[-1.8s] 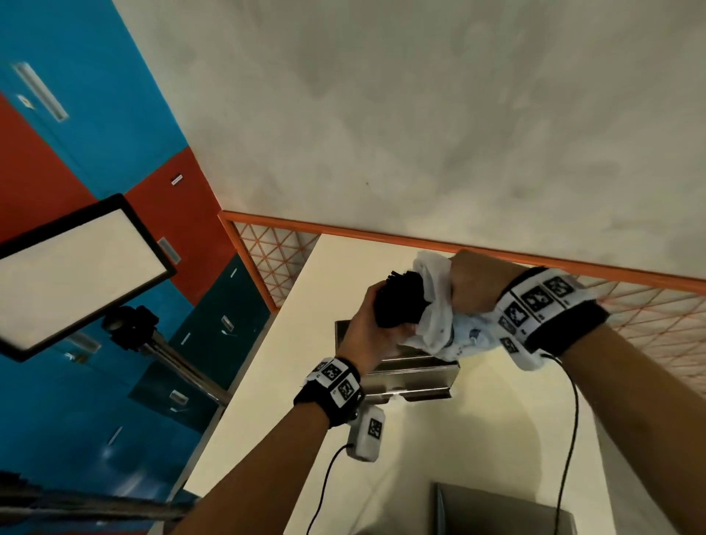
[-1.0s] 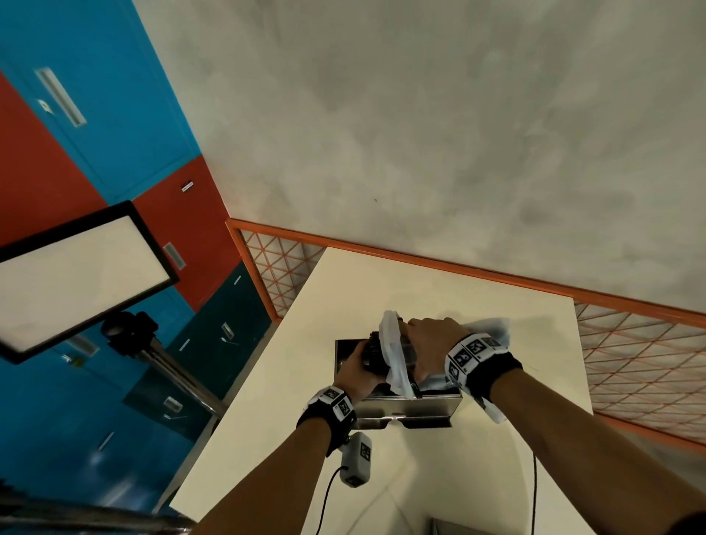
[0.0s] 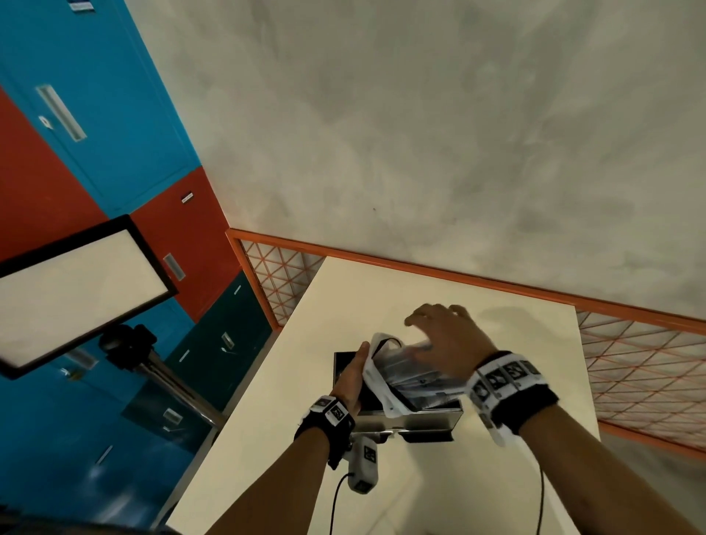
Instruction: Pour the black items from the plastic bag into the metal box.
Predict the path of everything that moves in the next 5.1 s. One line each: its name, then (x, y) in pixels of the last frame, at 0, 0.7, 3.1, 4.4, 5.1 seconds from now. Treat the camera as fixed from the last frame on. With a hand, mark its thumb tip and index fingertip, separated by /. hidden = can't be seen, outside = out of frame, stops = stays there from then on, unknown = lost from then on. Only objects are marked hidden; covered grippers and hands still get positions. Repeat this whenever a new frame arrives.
translucent white plastic bag: (410, 375) (404, 366) (395, 360) (394, 375) (408, 373)
left hand: (369, 342)/(387, 352) (367, 350)/(380, 353) (359, 353)/(365, 352) (374, 394)/(367, 374) (389, 398)/(373, 367)
right hand: (405, 346)/(404, 319) (420, 345)/(435, 322) (418, 322)/(416, 318) (400, 343)/(395, 325) (411, 323)/(416, 328)

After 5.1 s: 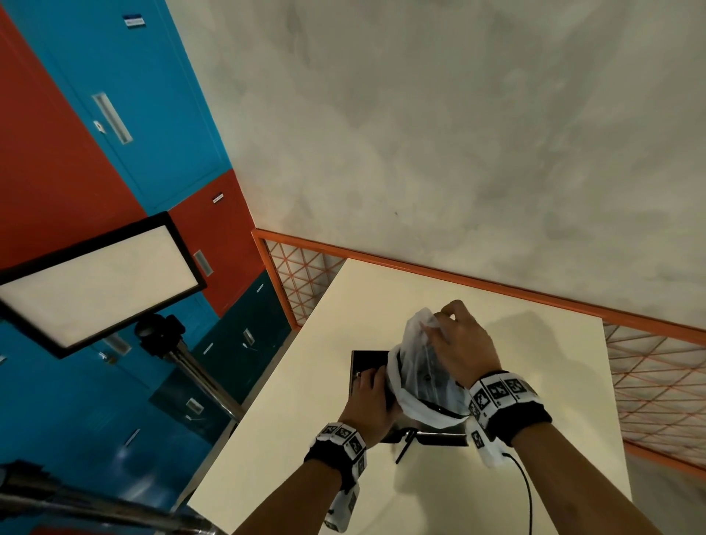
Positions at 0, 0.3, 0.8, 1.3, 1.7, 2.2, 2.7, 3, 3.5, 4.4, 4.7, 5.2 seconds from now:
translucent white plastic bag: (425, 373) (434, 371) (436, 370) (438, 368) (433, 376) (439, 372) (440, 357) (444, 358) (440, 375) (446, 356) (430, 374) (419, 363)
bunch of black straws: (410, 384) (408, 383) (401, 387) (401, 389) (400, 388) (398, 387) (404, 388) (403, 390) (395, 376) (412, 393) (407, 389) (403, 394)
left hand: (404, 398)/(390, 366) (412, 404)/(383, 362) (409, 401)/(385, 367) (411, 402)/(387, 367) (412, 407)/(392, 369) (407, 401)/(390, 370) (417, 406)/(389, 364) (417, 405)/(389, 364) (440, 433)/(411, 363) (428, 384)/(419, 347) (424, 403)/(407, 354) (418, 399)/(395, 353)
right hand: (429, 324)/(434, 330) (445, 310)/(450, 325) (456, 322)/(461, 336) (469, 318)/(463, 322) (443, 337)/(442, 343) (450, 325)/(456, 317) (459, 315)/(457, 321) (468, 314)/(473, 329) (463, 338)/(466, 355) (471, 310)/(470, 329) (439, 385)/(442, 374) (432, 355)/(436, 368)

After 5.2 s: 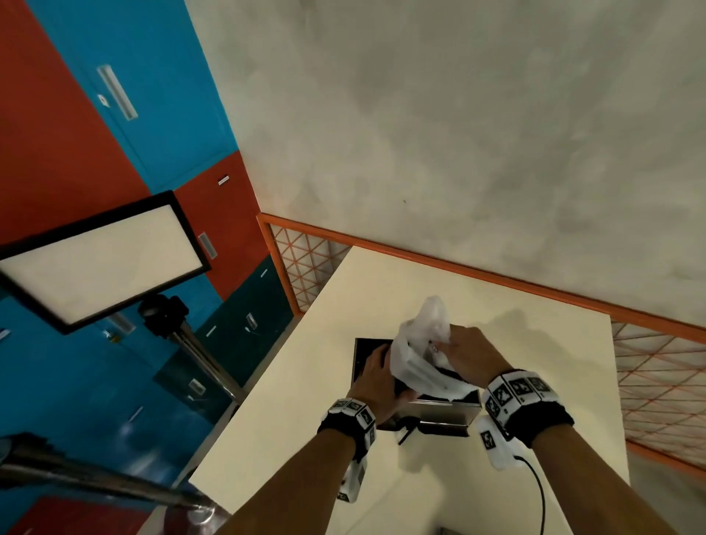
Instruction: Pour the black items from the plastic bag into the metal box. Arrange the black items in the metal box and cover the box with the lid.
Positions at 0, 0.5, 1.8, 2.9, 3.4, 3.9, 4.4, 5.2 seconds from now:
translucent white plastic bag: (425, 353) (458, 308) (387, 344) (330, 298) (344, 320) (426, 312) (301, 364) (249, 450)
bunch of black straws: (406, 383) (432, 367) (392, 380) (402, 379) (416, 386) (432, 380) (432, 368) (432, 368)
left hand: (421, 389)/(399, 342) (422, 390)/(394, 341) (381, 357)/(363, 327) (337, 339)/(350, 341) (383, 382)/(388, 353) (401, 380)/(403, 370) (307, 348)/(311, 347) (223, 477)/(242, 452)
right hand: (438, 345)/(442, 358) (479, 292)/(480, 309) (429, 309)/(417, 325) (419, 262)/(410, 280) (423, 284)/(410, 308) (451, 316)/(471, 320) (353, 343)/(340, 350) (317, 468)/(313, 463)

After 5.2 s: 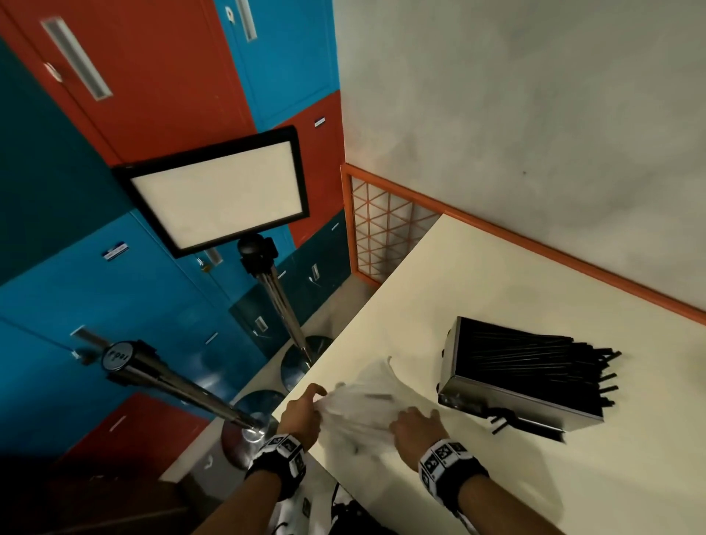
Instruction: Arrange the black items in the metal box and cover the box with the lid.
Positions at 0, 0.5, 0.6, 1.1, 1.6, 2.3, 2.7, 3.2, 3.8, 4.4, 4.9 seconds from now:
translucent white plastic bag: (360, 410) (384, 409) (394, 406) (516, 427) stops
left hand: (308, 420)/(326, 401) (328, 410)/(328, 383) (334, 410)/(331, 376) (461, 385)/(456, 347) (546, 401)/(525, 332) (548, 390)/(516, 325) (531, 379)/(517, 332) (531, 381)/(515, 332) (532, 384)/(514, 332) (538, 386)/(517, 334) (543, 399)/(521, 331)
right hand: (403, 436)/(395, 428) (406, 432)/(401, 426) (406, 432)/(402, 426) (496, 380)/(482, 373) (600, 339)/(605, 329) (576, 342)/(565, 343) (607, 363)/(608, 356) (563, 396)/(588, 383) (555, 400)/(586, 373) (550, 400)/(575, 388) (547, 385)/(561, 364)

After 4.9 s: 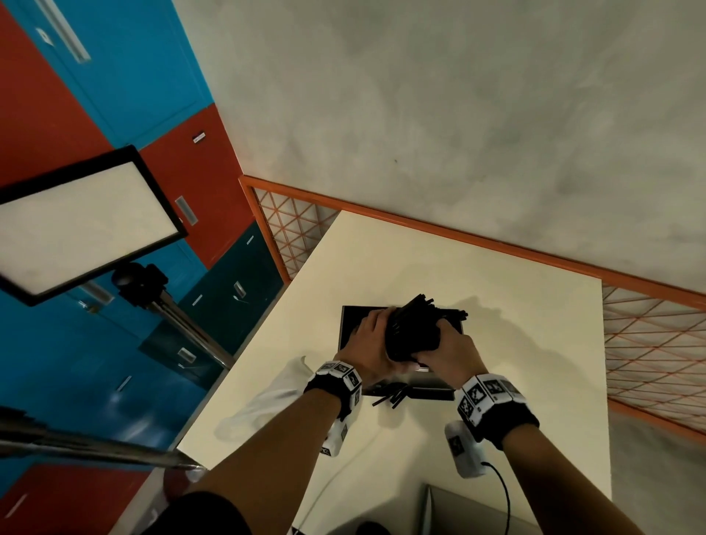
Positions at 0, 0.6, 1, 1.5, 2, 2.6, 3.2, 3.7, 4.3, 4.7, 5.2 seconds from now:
left hand: (416, 366)/(395, 308) (416, 363)/(390, 306) (412, 359)/(390, 305) (392, 350)/(396, 304) stops
right hand: (414, 352)/(428, 330) (421, 350)/(427, 330) (428, 330)/(434, 322) (438, 321)/(450, 312) (424, 372)/(425, 371) (429, 375)/(428, 371) (421, 379)/(414, 364) (417, 375)/(417, 356) (418, 376)/(421, 357) (419, 376)/(423, 358) (420, 379)/(427, 359)

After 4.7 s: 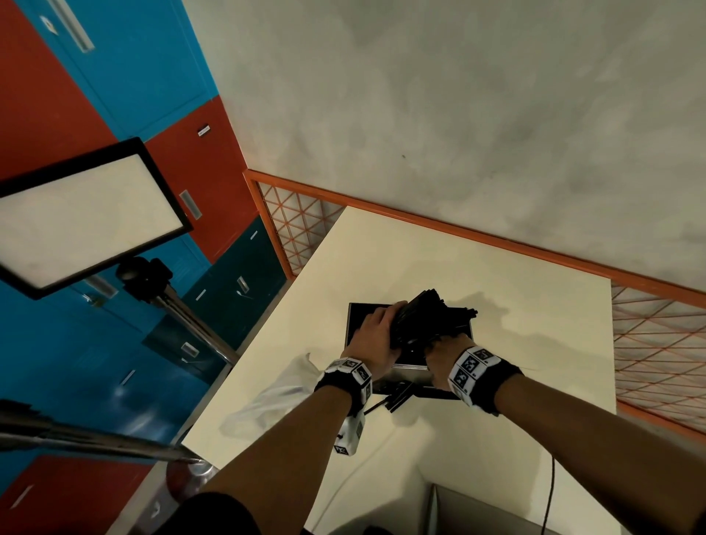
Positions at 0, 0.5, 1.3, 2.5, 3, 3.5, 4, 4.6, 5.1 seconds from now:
left hand: (400, 350)/(405, 301) (400, 347)/(403, 298) (398, 347)/(402, 297) (400, 346)/(404, 298) (403, 348)/(406, 299) (409, 350)/(407, 303) (410, 350)/(407, 303) (420, 355)/(405, 303) (425, 357)/(397, 299)
right hand: (427, 371)/(431, 353) (428, 375)/(435, 355) (424, 377)/(440, 362) (427, 395)/(434, 361) (440, 387)/(436, 355) (420, 368)/(428, 348) (425, 359)/(440, 353) (434, 356)/(448, 353) (438, 333)/(439, 336)

